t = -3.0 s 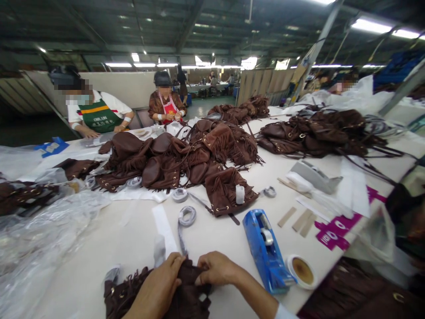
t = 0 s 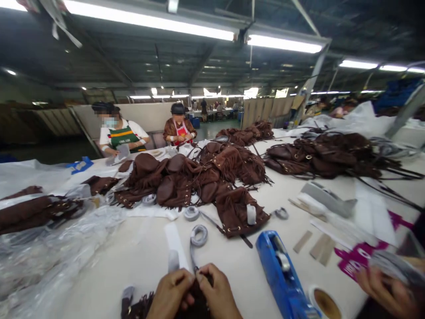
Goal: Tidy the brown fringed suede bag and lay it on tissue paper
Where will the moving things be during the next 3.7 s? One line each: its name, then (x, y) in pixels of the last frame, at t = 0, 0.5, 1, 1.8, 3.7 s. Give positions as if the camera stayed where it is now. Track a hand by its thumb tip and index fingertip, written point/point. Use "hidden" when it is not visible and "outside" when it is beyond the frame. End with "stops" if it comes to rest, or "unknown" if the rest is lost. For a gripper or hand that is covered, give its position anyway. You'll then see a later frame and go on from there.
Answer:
left hand: (196, 272)/(194, 289) (197, 273)/(193, 287) (192, 274)/(191, 283) (202, 282)/(200, 296) unknown
right hand: (200, 277)/(199, 282) (201, 277)/(200, 282) (207, 282)/(206, 287) (210, 264)/(210, 258) unknown

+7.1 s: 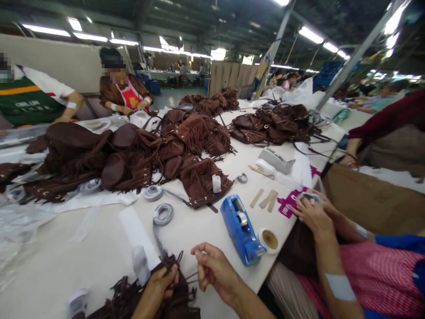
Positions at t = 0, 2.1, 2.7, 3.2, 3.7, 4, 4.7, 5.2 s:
brown fringed suede bag: (147, 299) (149, 288) (152, 291) (152, 308) (150, 311) (148, 300) (143, 306) (143, 303)
left hand: (181, 262)/(176, 283) (179, 274)/(186, 274) (175, 271)/(179, 268) (171, 274)/(172, 259) (198, 302)/(196, 311) (196, 289)/(187, 307) (193, 288)/(184, 300) (186, 278)/(183, 290)
right hand: (198, 252)/(194, 254) (180, 262)/(178, 259) (181, 270)/(177, 270) (193, 314)/(188, 284) (199, 296)/(197, 290) (205, 277)/(204, 283) (191, 277)/(192, 273) (196, 278)/(194, 282)

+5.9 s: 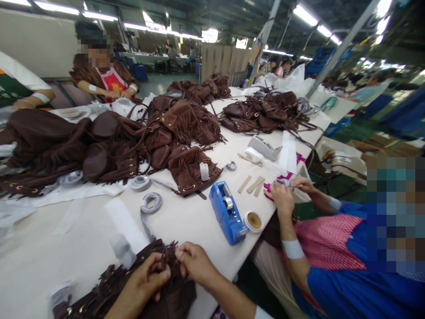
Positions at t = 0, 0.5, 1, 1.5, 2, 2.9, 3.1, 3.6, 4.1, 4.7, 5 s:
left hand: (171, 270)/(172, 263) (189, 277)/(189, 283) (185, 266)/(185, 283) (179, 269)/(179, 288) (177, 264)/(174, 269) (170, 260)/(165, 267) (179, 267)/(179, 262) (184, 271)/(183, 276) (177, 269)/(179, 273) (179, 265)/(176, 272) (175, 264)/(173, 272)
right hand: (177, 253)/(174, 257) (174, 236)/(173, 241) (183, 252)/(181, 256) (189, 259)/(188, 262) (183, 263)/(178, 265) (185, 258)/(183, 261) (178, 255)/(177, 255) (173, 243)/(176, 242) (177, 238)/(180, 242) (175, 229)/(176, 239) (186, 232)/(186, 236)

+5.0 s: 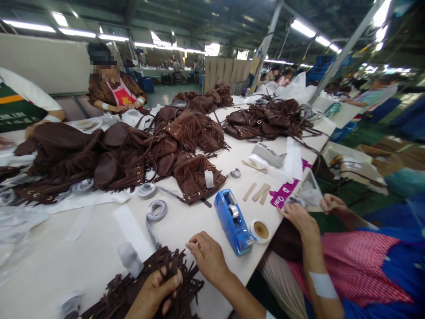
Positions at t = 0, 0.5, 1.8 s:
brown fringed suede bag: (141, 287) (141, 304) (136, 300)
left hand: (181, 276)/(179, 284) (181, 275)/(181, 279) (190, 281)/(188, 285)
right hand: (192, 242)/(192, 246) (203, 318)/(191, 299) (192, 273)/(179, 274)

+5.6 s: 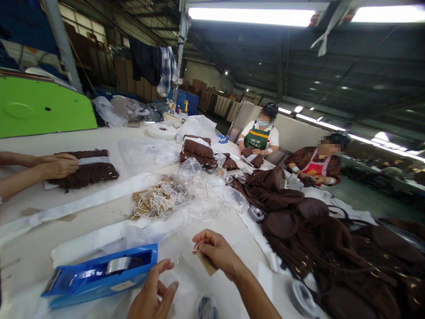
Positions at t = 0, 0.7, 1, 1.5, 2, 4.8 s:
kraft paper hang tag: (208, 262) outside outside outside hidden hidden
left hand: (174, 279)/(169, 264) outside/(200, 312) outside (226, 312)/outside outside unknown
right hand: (198, 247)/(193, 241) outside/(216, 297) outside outside outside outside

